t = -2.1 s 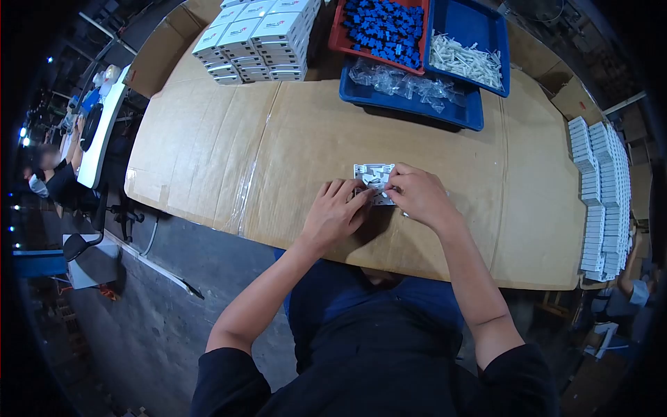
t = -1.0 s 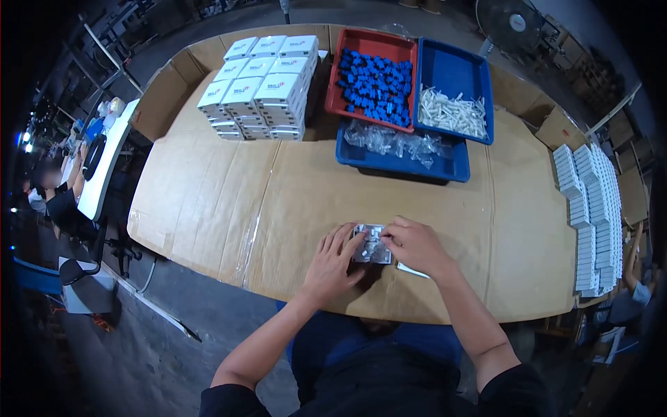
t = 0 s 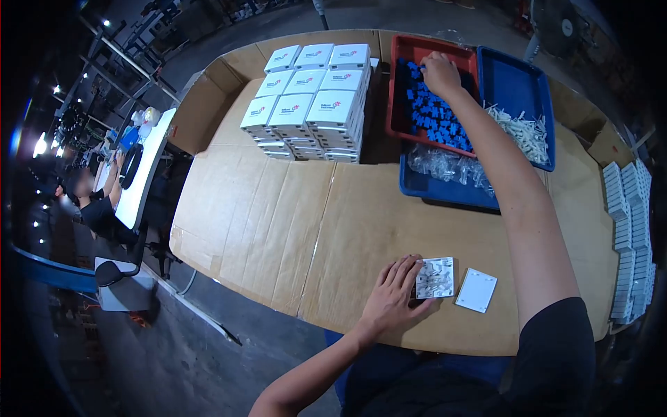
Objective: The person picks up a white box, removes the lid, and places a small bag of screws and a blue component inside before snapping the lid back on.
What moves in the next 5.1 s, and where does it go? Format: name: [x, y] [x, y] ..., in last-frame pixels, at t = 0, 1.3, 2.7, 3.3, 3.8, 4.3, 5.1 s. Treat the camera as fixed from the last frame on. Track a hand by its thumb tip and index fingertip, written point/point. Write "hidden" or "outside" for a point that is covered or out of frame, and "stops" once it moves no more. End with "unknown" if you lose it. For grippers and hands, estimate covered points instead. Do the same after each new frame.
white plastic box base: [434, 278] [441, 286] [425, 285] [435, 285] [438, 283] [438, 285] [433, 311]
white square box lid: [476, 290] [476, 290] [476, 290] [476, 290] [474, 294] [481, 294] [489, 274]
small clear bag of screws: [434, 281] [434, 281] [434, 281] [434, 281] [434, 281] [433, 281] [426, 294]
small blue connector: hidden [523, 249] [421, 265] [423, 262] [423, 262] [427, 260] [447, 308]
left hand: [433, 300]/[418, 260] [435, 305]/[420, 265] [430, 300]/[412, 258] [429, 300]/[408, 261] [450, 294]/[419, 264] [443, 302]/[419, 272] [399, 291]/[444, 283]
right hand: [423, 70]/[425, 65] [527, 282]/[541, 258] [425, 276]/[425, 264] [484, 301]/[489, 277] [486, 313]/[491, 295] [484, 311]/[488, 297] [483, 292]/[506, 253]

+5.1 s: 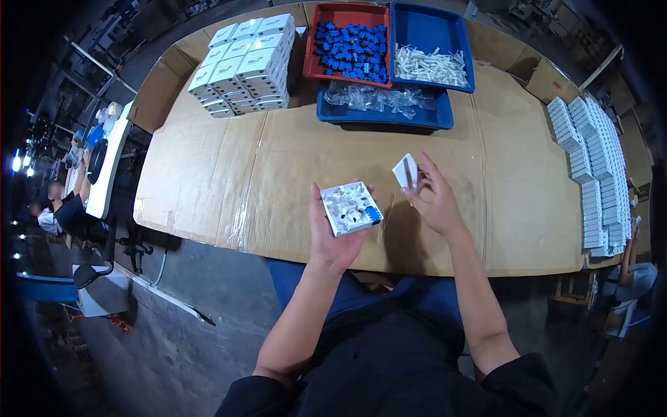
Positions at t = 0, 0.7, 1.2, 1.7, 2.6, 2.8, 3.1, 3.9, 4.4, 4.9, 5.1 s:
white plastic box base: [350, 208] [372, 210] [387, 208] [389, 210] [389, 215] [390, 214] [391, 215] [393, 218] [391, 218] [388, 222] [384, 225]
white square box lid: [406, 172] [425, 160] [405, 167] [380, 184] [370, 193] [371, 193] [372, 193] [375, 196] [376, 196] [378, 203] [375, 207]
small clear bag of screws: [347, 200] [370, 198] [386, 197] [384, 199] [386, 206] [388, 205] [388, 206] [390, 210] [389, 210] [385, 215] hidden
small blue connector: [372, 214] [394, 218] [409, 215] [413, 215] [412, 218] [414, 216] [415, 219] [415, 223] [413, 223] [413, 228] hidden
left hand: [311, 187]/[357, 180] [334, 187]/[389, 184] [348, 183]/[403, 184] [347, 184]/[400, 183] [362, 185]/[401, 186] [359, 184]/[403, 187] [363, 188]/[401, 190] [365, 190]/[405, 192] [366, 189]/[403, 189] [362, 193]/[399, 190] [358, 195]/[395, 193]
right hand: [405, 191]/[420, 152] [461, 126]/[402, 126] [410, 148]/[379, 150] [384, 187]/[368, 178] [372, 197]/[368, 195] [373, 197]/[368, 194] [376, 195]/[368, 195] [378, 198]/[368, 197] [379, 197]/[371, 198] [383, 208]/[371, 198] [380, 213]/[367, 198]

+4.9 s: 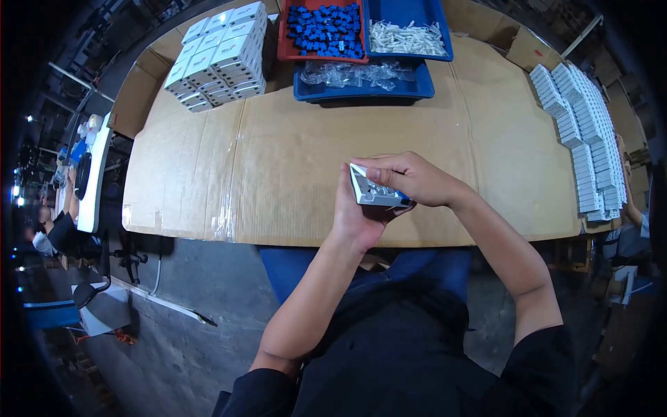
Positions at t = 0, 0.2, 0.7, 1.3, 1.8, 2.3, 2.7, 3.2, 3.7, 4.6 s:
white plastic box base: [376, 192] [372, 196] [364, 196] [358, 201] [373, 196] [368, 192] [340, 189] [370, 186] [374, 195] [383, 204]
white square box lid: [363, 171] [360, 176] [365, 185] [370, 194] [382, 205] [374, 199] [348, 193] [372, 198] [376, 204] [392, 208]
small blue connector: [403, 197] hidden hidden hidden hidden hidden hidden [352, 189] [353, 201] [380, 220]
left hand: [345, 164]/[384, 159] [341, 166]/[381, 162] [331, 164]/[370, 161] [339, 162]/[372, 161] [384, 212]/[375, 165] [383, 197]/[382, 169] [328, 189]/[337, 169] [362, 204]/[356, 181] [368, 214]/[361, 189] [368, 206]/[388, 207]
right hand: [368, 174]/[355, 168] [365, 179]/[351, 168] [364, 199]/[344, 166] [370, 223]/[353, 156] [390, 198]/[383, 181] [390, 192]/[386, 179] [364, 207]/[364, 186] [375, 207]/[378, 174] [381, 215]/[381, 186] [411, 189]/[415, 154]

